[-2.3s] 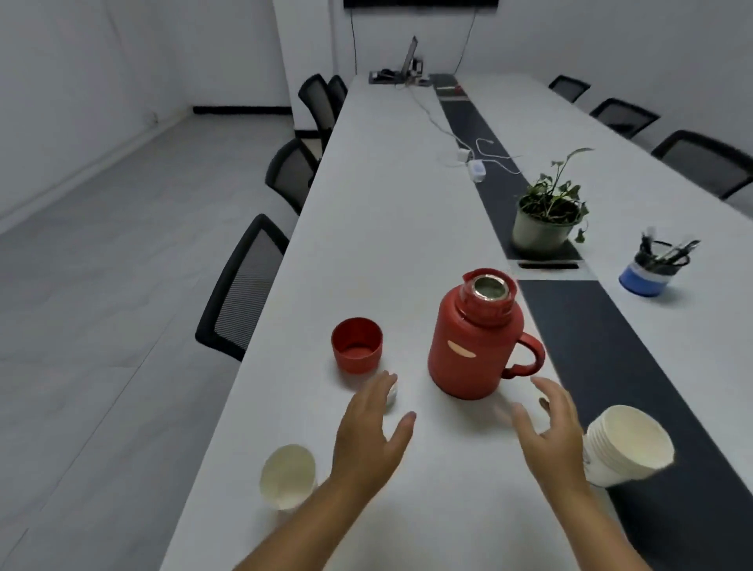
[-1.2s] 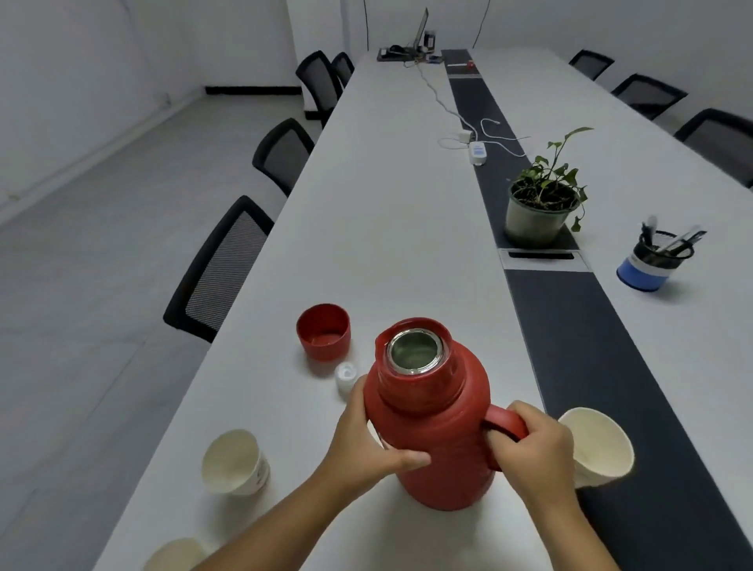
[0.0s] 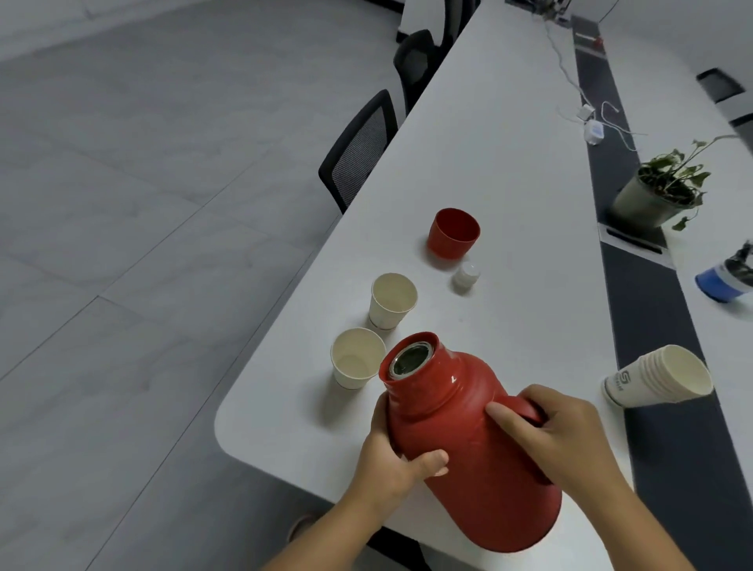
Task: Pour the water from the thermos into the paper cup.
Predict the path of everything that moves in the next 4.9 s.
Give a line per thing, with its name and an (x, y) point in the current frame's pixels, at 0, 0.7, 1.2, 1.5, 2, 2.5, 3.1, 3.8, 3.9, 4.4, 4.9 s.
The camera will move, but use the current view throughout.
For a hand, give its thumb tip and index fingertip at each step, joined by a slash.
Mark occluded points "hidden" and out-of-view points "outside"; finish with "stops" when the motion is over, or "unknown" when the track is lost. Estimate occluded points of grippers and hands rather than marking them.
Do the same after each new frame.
red thermos: (473, 445) (460, 426) (460, 421) (461, 422) (462, 419) (465, 420) (467, 420) (483, 401) (502, 390) (577, 304) (579, 255)
left hand: (452, 462)/(417, 395) (436, 440)/(405, 385) (432, 432)/(403, 385) (432, 432)/(405, 387) (444, 436)/(412, 387) (445, 437)/(414, 387) (441, 436)/(410, 380) (477, 453)/(440, 348) (498, 437)/(472, 332) (563, 329)/(580, 247) (582, 267)/(594, 211)
right hand: (482, 406)/(522, 428) (457, 382)/(498, 398) (451, 374)/(494, 390) (451, 372)/(494, 390) (453, 373)/(497, 390) (453, 370)/(496, 387) (461, 370)/(499, 389) (513, 387)/(539, 409) (542, 379)/(556, 406) (621, 315)/(621, 329) (607, 270)/(612, 278)

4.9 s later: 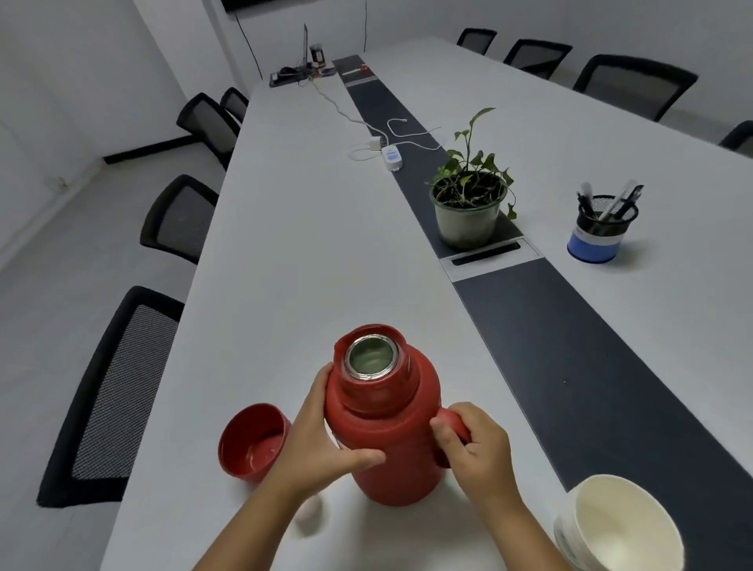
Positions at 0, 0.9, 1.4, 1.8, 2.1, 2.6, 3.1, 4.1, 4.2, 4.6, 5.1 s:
red thermos: (386, 418) (387, 400) (387, 400) (387, 400) (387, 400) (387, 400) (387, 400) (387, 400) (386, 396) (384, 442) outside
stack of white paper cups: (618, 527) (618, 527) (615, 535) (613, 544) (612, 534) stops
white paper cup: hidden hidden (618, 521) (672, 511) outside outside outside outside stops
left hand: (386, 461)/(356, 359) (532, 567)/(505, 487) outside/(614, 492) outside/(619, 496) outside/(528, 493) outside outside (375, 462)/(334, 388) (382, 447)/(351, 369) (370, 502)/(349, 399) outside
right hand: (429, 419)/(440, 433) (660, 532)/(654, 498) outside (707, 564)/(732, 568) outside outside outside (432, 418)/(447, 384) (438, 406)/(442, 414) (439, 457)/(457, 485) outside

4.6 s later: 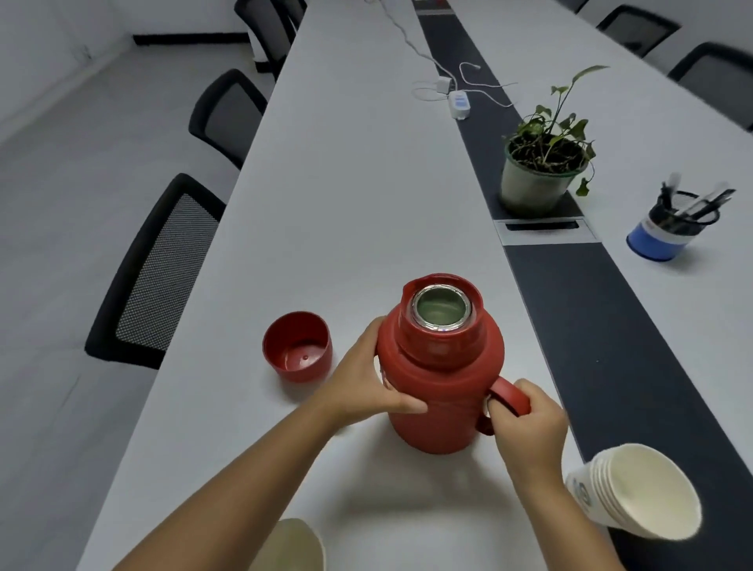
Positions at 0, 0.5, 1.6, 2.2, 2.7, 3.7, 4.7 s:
red thermos: (440, 369) outside outside outside outside outside outside
left hand: (428, 414)/(416, 321) outside/(346, 533) outside outside outside outside outside
right hand: (485, 394)/(503, 420) outside outside outside outside outside outside

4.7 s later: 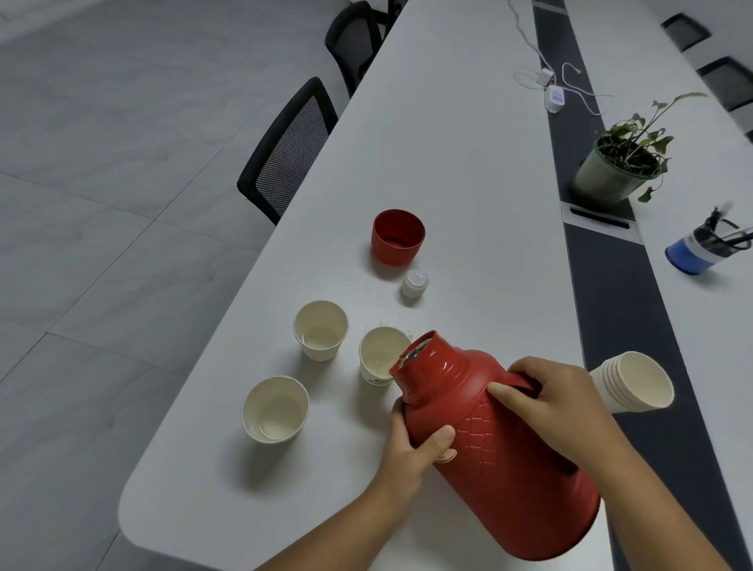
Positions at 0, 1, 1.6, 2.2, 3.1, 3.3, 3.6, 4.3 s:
red thermos: (498, 445) (491, 399) (527, 306) (524, 253) stops
stack of white paper cups: (632, 383) (632, 383) (632, 383) (632, 383) (626, 388) (635, 406) (628, 415) (621, 416)
white paper cup: hidden hidden hidden hidden (673, 381) (687, 390) (706, 394) (715, 396)
left hand: (459, 440)/(433, 393) (494, 433)/(441, 336) (537, 330)/(537, 245) (540, 267)/(527, 204) (633, 416)/(637, 376) (645, 429)/(638, 387) (653, 429)/(644, 387) (636, 420)/(632, 387)
right hand: (485, 378)/(497, 383) (532, 397)/(545, 396) (566, 325)/(578, 316) (560, 268)/(559, 269) (660, 403)/(645, 380) (661, 425)/(656, 394) (673, 430)/(650, 417) (662, 435)/(657, 436)

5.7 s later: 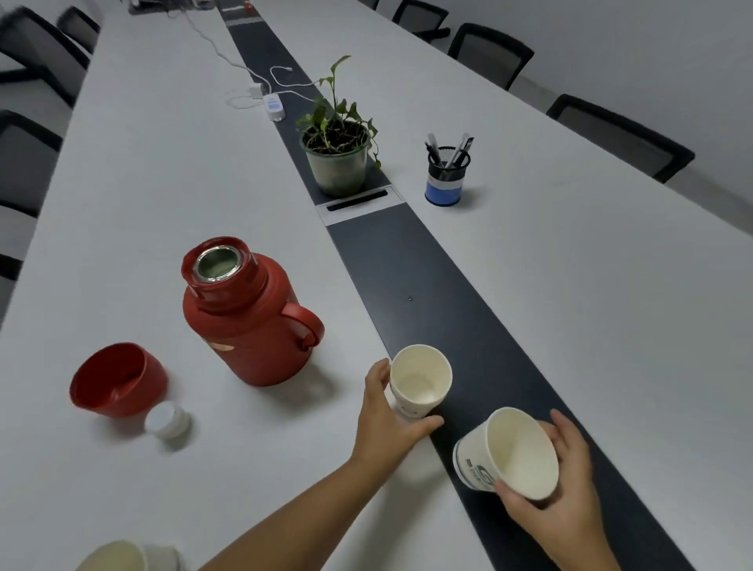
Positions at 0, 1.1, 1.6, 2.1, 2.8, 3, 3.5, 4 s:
red thermos: (245, 316) (245, 316) (245, 316) (245, 316) (249, 315) (250, 336) outside outside
white paper cup: (506, 454) outside outside outside stops
left hand: (440, 419)/(395, 356) outside outside outside (244, 351)/(204, 285) (247, 374)/(204, 309) outside outside
right hand: (485, 491)/(535, 412) outside outside (268, 562)/(259, 524) (292, 328)/(300, 331) (300, 344)/(309, 347) (346, 554)/(343, 568) outside

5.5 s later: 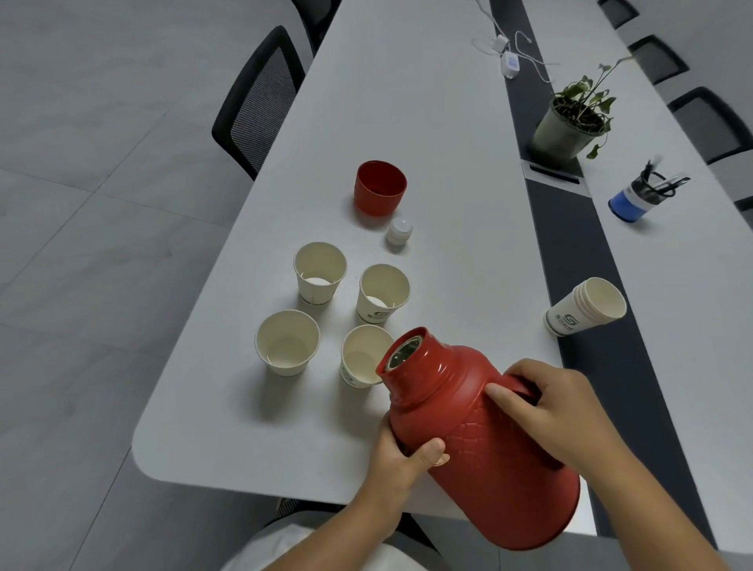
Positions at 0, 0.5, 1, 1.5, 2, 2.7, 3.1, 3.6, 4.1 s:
red thermos: (480, 438) (480, 438) (485, 439) (486, 440) (489, 442) (488, 441) (487, 438) (493, 394) (539, 257)
left hand: (461, 465)/(431, 408) (456, 466)/(431, 413) (459, 461)/(435, 413) (460, 464)/(437, 412) (463, 463)/(436, 413) (461, 465)/(433, 410) (460, 455)/(434, 408) (495, 452)/(448, 364) (538, 294)/(525, 226)
right hand: (482, 380)/(490, 385) (479, 378)/(489, 383) (480, 372)/(490, 378) (480, 373)/(492, 380) (482, 376)/(496, 385) (479, 373)/(492, 379) (479, 370)/(491, 378) (540, 395)/(547, 390) (566, 286)/(584, 284)

